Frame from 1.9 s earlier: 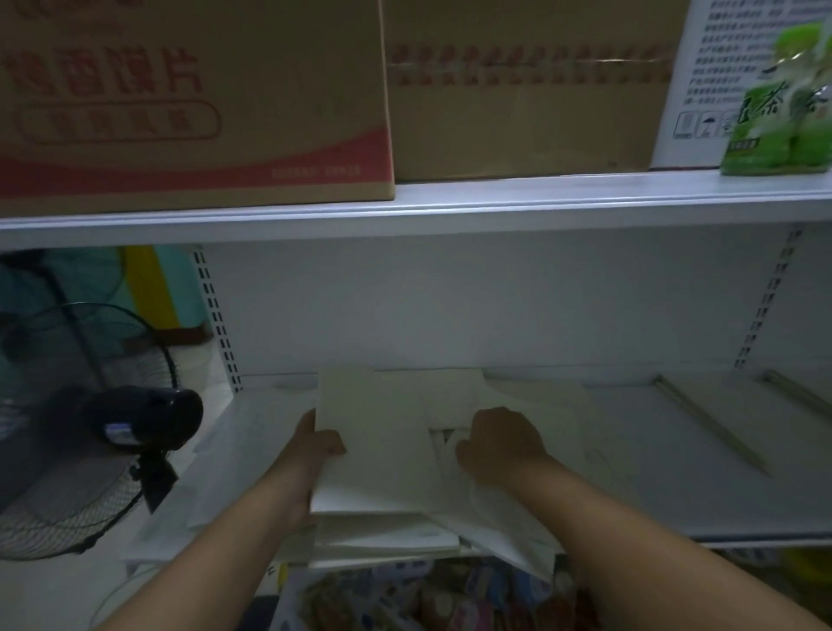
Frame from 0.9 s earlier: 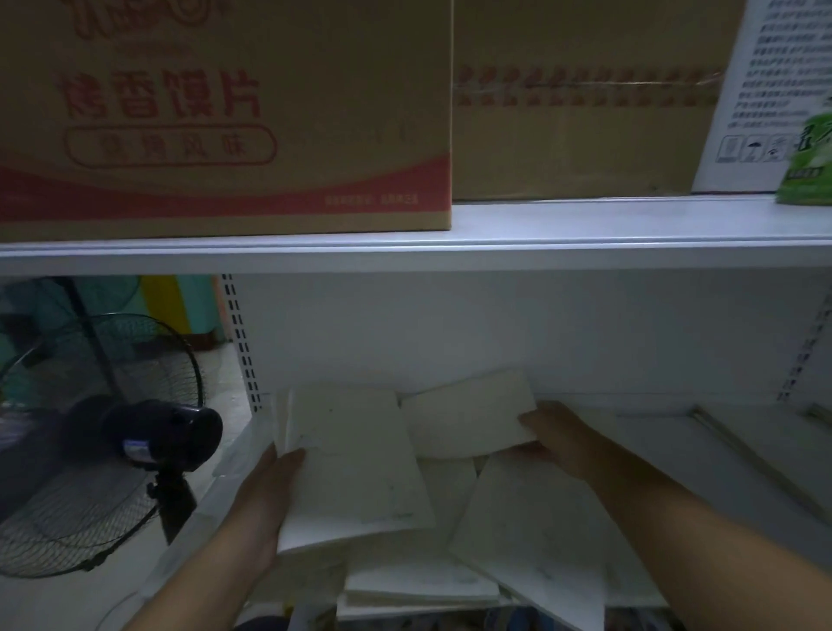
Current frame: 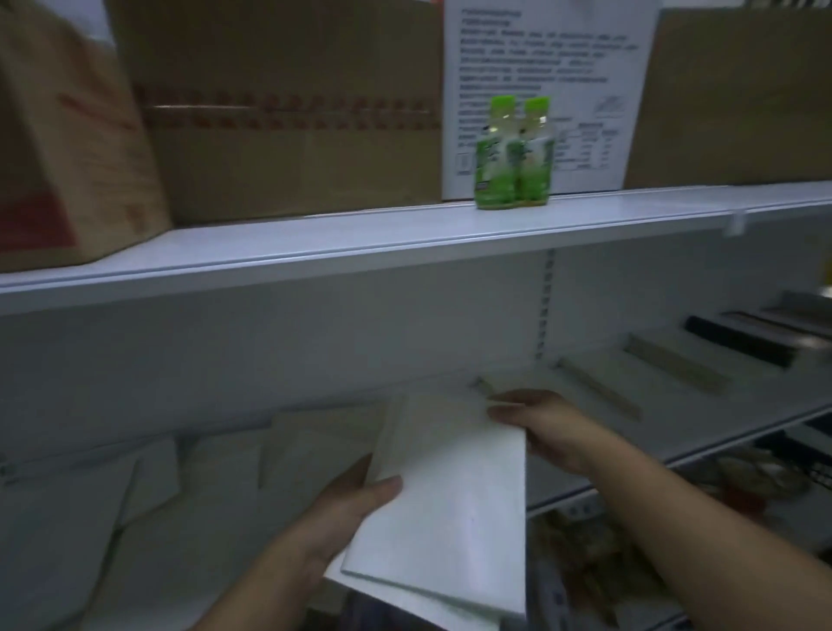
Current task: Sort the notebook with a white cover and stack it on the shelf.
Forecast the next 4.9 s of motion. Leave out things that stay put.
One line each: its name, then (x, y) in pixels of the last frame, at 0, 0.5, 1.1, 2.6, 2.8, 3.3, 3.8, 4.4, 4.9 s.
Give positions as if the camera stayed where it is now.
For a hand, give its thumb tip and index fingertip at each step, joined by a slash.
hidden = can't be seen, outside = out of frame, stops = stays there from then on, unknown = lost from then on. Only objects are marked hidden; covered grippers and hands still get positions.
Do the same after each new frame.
white notebook: (416, 601) (681, 536) (717, 439) hidden hidden hidden hidden hidden hidden
white notebook: (445, 501) (637, 461) (667, 392) (632, 379) (634, 381) (624, 375) stops
left hand: (405, 485)/(409, 464) (612, 451)/(594, 434) (652, 386)/(633, 391) (652, 423)/(599, 361) (659, 422)/(606, 365) (564, 382)/(514, 354) outside (263, 567)/(237, 525) (289, 513)/(275, 504)
right hand: (484, 413)/(484, 405) (708, 482)/(677, 469) (709, 390)/(688, 369) (680, 411)/(633, 360) (680, 415)/(633, 363) (620, 430)/(585, 375) outside/(443, 619) (337, 537)/(347, 537) (339, 545)/(352, 546)

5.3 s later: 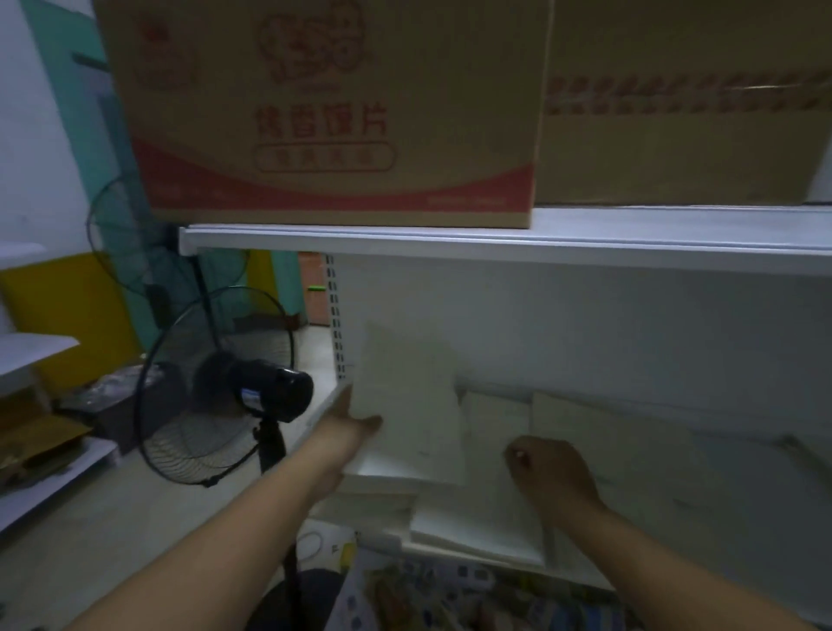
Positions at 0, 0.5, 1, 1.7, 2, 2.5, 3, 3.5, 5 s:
white notebook: (408, 410) (265, 409) (267, 415) hidden hidden hidden hidden hidden hidden
white notebook: (369, 436) (374, 436) (314, 416) (283, 407) (355, 414) outside outside hidden hidden
white notebook: (437, 408) (437, 408) (437, 408) (427, 411) (499, 446) (769, 595) outside outside outside
left hand: (383, 418)/(378, 387) (224, 424)/(218, 389) (269, 419)/(268, 394) (237, 408)/(242, 387) (316, 404)/(322, 377) (714, 588)/(729, 561) outside outside (510, 500)/(483, 484)
right hand: (510, 447)/(504, 457) (376, 461)/(410, 439) (326, 437)/(338, 418) (466, 394)/(472, 379) (519, 388)/(519, 374) outside outside outside (759, 516)/(730, 507)

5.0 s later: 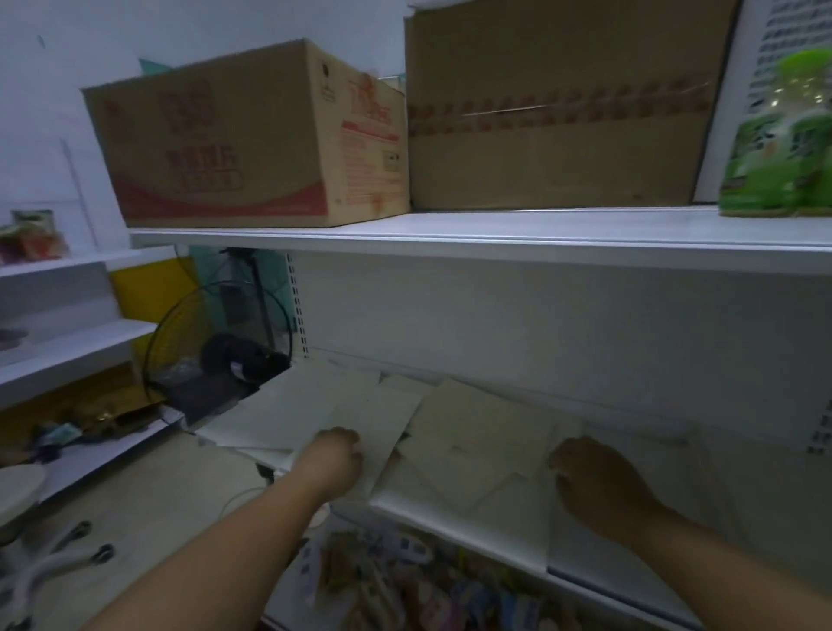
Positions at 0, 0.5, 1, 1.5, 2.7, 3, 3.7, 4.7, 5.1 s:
white notebook: (364, 436) (348, 440) (328, 424) (327, 464) (392, 507) (487, 537) hidden hidden hidden
white notebook: (481, 427) (481, 427) (458, 395) (364, 422) (469, 417) (501, 549) hidden hidden hidden
white notebook: hidden hidden hidden hidden (502, 503) (574, 510) (818, 512) (776, 500) (776, 500)
white notebook: hidden hidden hidden hidden hidden hidden hidden (480, 441) (447, 444)
left hand: (359, 447)/(353, 438) (338, 440)/(327, 413) (312, 412)/(317, 399) (337, 415)/(347, 398) (449, 432)/(458, 420) (541, 488)/(552, 454) (819, 510)/(751, 471) (452, 441)/(432, 421) (449, 452)/(429, 408)
right hand: (570, 488)/(552, 480) (460, 444)/(485, 434) (502, 399)/(496, 393) (434, 396)/(420, 374) (538, 423)/(529, 400) (655, 452)/(699, 419) outside (613, 456)/(604, 459) (515, 454)/(512, 454)

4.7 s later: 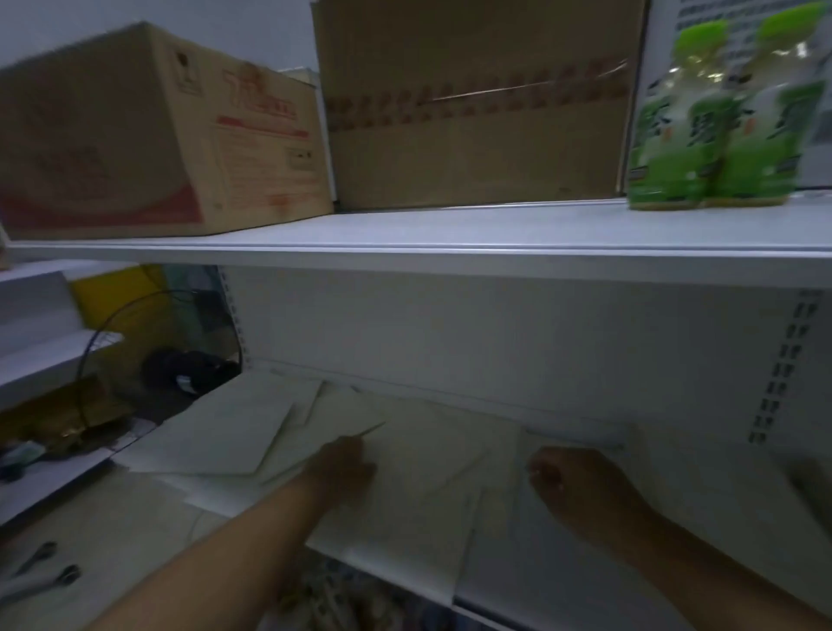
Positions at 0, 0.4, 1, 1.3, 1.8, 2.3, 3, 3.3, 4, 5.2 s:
white notebook: (410, 455) (375, 460) (144, 426) (85, 453) (91, 419) (140, 377) (106, 346) (80, 425) hidden hidden
white notebook: (214, 432) (214, 432) (263, 422) (244, 428) (255, 406) (203, 434) (158, 388) (148, 411) outside hidden
white notebook: (296, 397) (296, 397) hidden hidden hidden hidden (256, 391) (216, 379) outside outside
left hand: (376, 457)/(361, 435) (374, 470)/(358, 421) (126, 444)/(127, 407) (63, 470)/(68, 441) (74, 436)/(70, 402) (148, 423)/(162, 401) (104, 385)/(127, 369) (105, 395)/(158, 381) (308, 616)/(401, 559) outside
right hand: (529, 472)/(523, 474) (437, 471)/(437, 469) (269, 410)/(290, 384) (269, 409)/(291, 388) (272, 342)/(264, 338) (245, 377)/(273, 367) (262, 373)/(259, 367) (215, 335)/(238, 337) outside outside

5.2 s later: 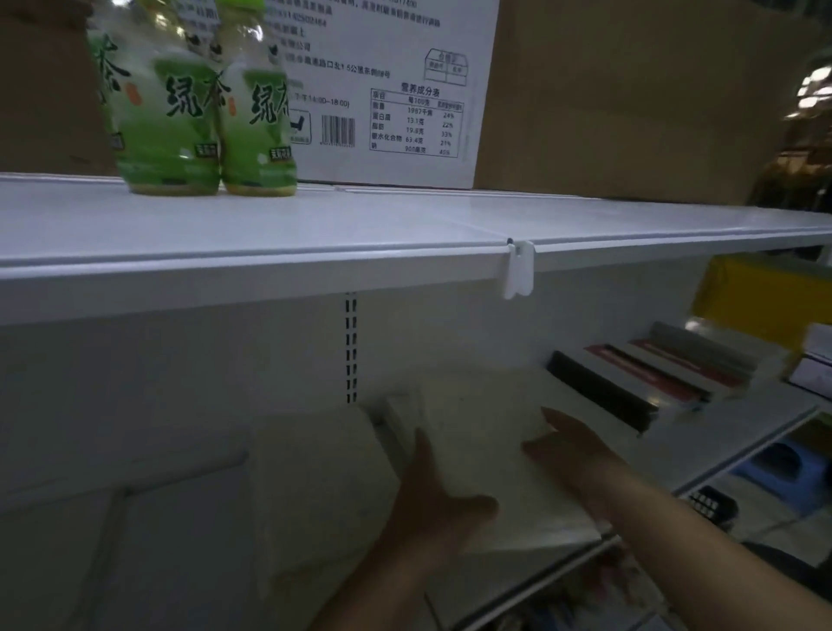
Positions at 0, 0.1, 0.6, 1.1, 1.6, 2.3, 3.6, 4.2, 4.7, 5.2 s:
white notebook: (501, 455) (488, 445) (460, 440) stops
left hand: (503, 508)/(431, 424) (515, 510)/(422, 405) (484, 501)/(425, 416) (507, 473)/(444, 412) outside unknown
right hand: (522, 436)/(532, 402) (513, 429)/(515, 400) (476, 415)/(468, 389) (475, 425)/(486, 435) outside unknown

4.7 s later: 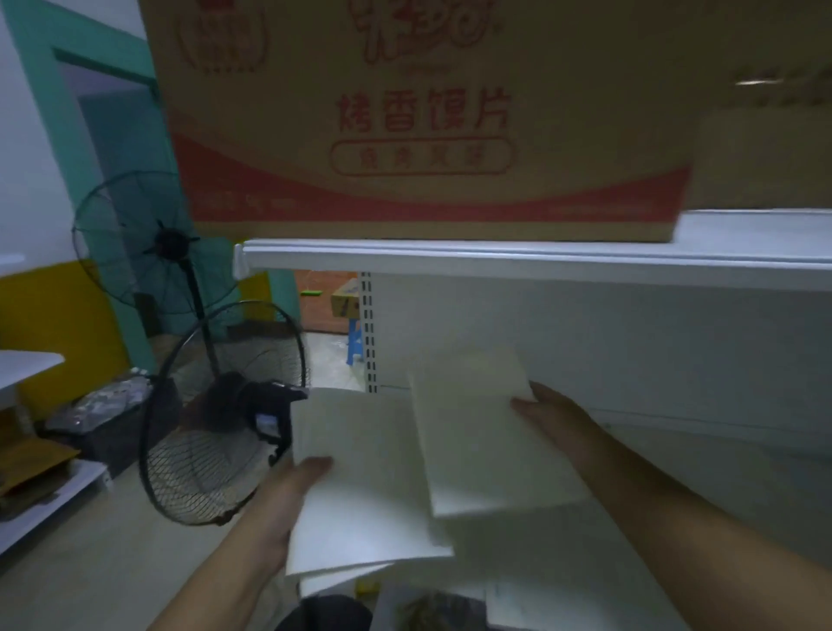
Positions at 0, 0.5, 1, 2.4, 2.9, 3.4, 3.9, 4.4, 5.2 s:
white notebook: (331, 579) outside outside hidden hidden hidden hidden hidden hidden
white notebook: (364, 479) outside hidden hidden hidden hidden hidden hidden hidden
white notebook: (487, 433) outside outside outside outside outside hidden hidden hidden
white notebook: hidden hidden hidden hidden hidden hidden hidden outside (603, 581)
left hand: (330, 461)/(337, 449) (824, 581)/(793, 556) outside unknown
right hand: (510, 401)/(502, 387) outside outside outside outside outside outside outside/(743, 593) outside

